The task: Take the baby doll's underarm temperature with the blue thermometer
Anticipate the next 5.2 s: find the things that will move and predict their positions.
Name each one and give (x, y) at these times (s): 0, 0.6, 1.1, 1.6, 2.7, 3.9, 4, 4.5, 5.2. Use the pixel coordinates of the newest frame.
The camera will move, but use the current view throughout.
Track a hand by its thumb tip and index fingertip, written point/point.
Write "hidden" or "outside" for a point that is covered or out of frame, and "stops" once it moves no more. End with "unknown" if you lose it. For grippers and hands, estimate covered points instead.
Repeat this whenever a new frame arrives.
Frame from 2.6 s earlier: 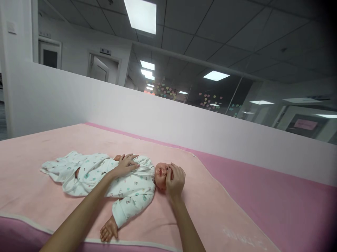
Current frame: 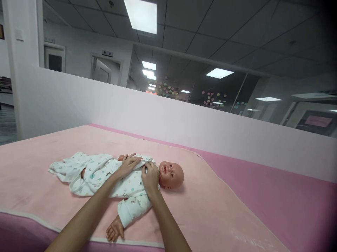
blue-tipped thermometer: hidden (155, 161) (144, 163) (143, 164) (144, 162) (167, 170) (176, 188) (176, 198) (178, 203)
left hand: (141, 159)/(144, 160) (146, 171)/(146, 165) (136, 165)/(136, 166) (131, 157)/(134, 166) (132, 157)/(135, 163) (141, 159)/(142, 162) (146, 163)/(147, 164) (150, 169)/(156, 167) (148, 167)/(154, 166)
right hand: (146, 165)/(142, 166) (171, 164)/(170, 158) (160, 165)/(158, 160) (157, 165)/(155, 161) (157, 165)/(155, 161) (184, 177)/(184, 170) (193, 195)/(195, 188) (181, 196)/(179, 200) (153, 171)/(149, 166)

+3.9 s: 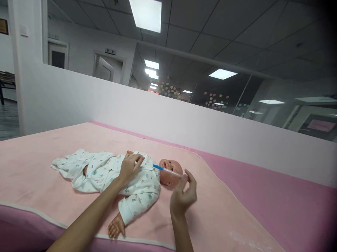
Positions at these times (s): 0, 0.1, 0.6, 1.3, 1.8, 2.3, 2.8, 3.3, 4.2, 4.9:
blue-tipped thermometer: (168, 171) (178, 189) (177, 199) (179, 204) stops
left hand: (143, 158)/(144, 161) (148, 163)/(149, 164) (151, 169)/(157, 167) (149, 167)/(155, 166) (150, 168)/(155, 166) (149, 168)/(152, 169) (150, 170)/(155, 165) (149, 170)/(152, 169) (135, 172)/(142, 167) (137, 169)/(142, 170)
right hand: (186, 178)/(186, 171) (195, 196)/(196, 190) (182, 197)/(179, 201) (154, 171)/(150, 166) (154, 169)/(152, 166) (156, 169)/(154, 166) (156, 169)/(154, 167) (156, 169)/(154, 166) (146, 170)/(145, 171) (147, 169)/(146, 171)

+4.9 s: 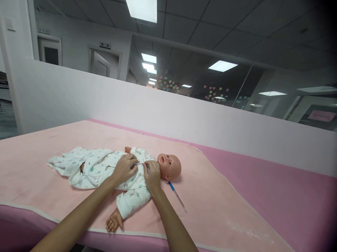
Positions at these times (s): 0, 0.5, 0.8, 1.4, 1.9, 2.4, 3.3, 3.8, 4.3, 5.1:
left hand: (135, 164)/(140, 164) (134, 163)/(137, 165) (133, 163)/(136, 165) (137, 166)/(139, 165) (123, 168)/(127, 165) (123, 168)/(127, 165) (123, 165)/(125, 167) (124, 161)/(123, 167) (124, 167)/(126, 166) (122, 166)/(127, 165)
right hand: (145, 164)/(144, 166) (146, 163)/(143, 165) (146, 163)/(144, 165) (146, 163)/(144, 165) (135, 165)/(135, 165) (139, 165)/(137, 164) stops

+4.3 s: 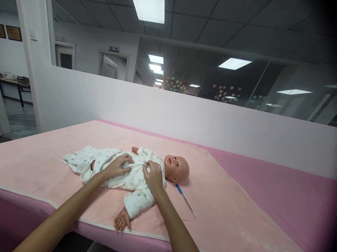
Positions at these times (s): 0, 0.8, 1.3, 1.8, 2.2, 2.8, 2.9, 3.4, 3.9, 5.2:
blue-tipped thermometer: (185, 200) (185, 200) (185, 200) (185, 200) (185, 200) (185, 200) (185, 200) (185, 200) (185, 200) (186, 209)
right hand: (146, 165)/(145, 166) (146, 165)/(144, 166) (146, 165)/(145, 166) (146, 165)/(145, 166) (146, 165)/(144, 166) (146, 165)/(144, 165) (146, 165)/(144, 165) (145, 165)/(144, 166) (146, 165)/(144, 166) (196, 211)/(192, 213)

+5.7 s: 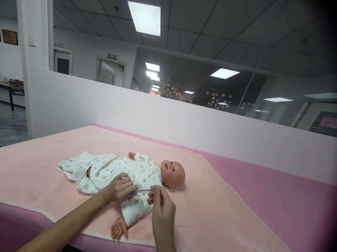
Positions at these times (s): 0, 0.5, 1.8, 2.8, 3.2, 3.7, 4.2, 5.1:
blue-tipped thermometer: (143, 190) (155, 173) (175, 203) (178, 206) stops
left hand: (135, 192)/(136, 190) (134, 195)/(136, 184) (155, 170)/(155, 170) (151, 171)/(151, 172) (150, 171)/(151, 171) (149, 171)/(150, 172) (151, 172)/(154, 170) (145, 161)/(149, 165)
right hand: (156, 188)/(149, 194) (172, 174)/(174, 189) (189, 203)/(189, 215) (155, 174)/(151, 169) (153, 174)/(151, 169) (153, 173)/(150, 169) (155, 173)/(153, 167) (155, 177)/(151, 169)

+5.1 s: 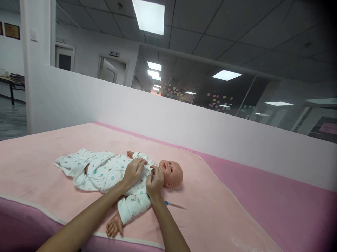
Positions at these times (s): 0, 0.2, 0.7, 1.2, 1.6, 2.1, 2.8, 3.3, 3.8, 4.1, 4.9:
left hand: (144, 160)/(147, 164) (136, 155)/(139, 160) (141, 166)/(141, 170) (139, 168)/(139, 170) (139, 167)/(140, 168) (138, 171)/(140, 170) (141, 166)/(142, 164) (127, 166)/(131, 169) (125, 169)/(126, 169) stops
right hand: (153, 176)/(150, 168) (155, 175)/(153, 167) (156, 173)/(156, 166) (155, 173)/(153, 167) (143, 170)/(142, 170) (145, 170)/(143, 171) stops

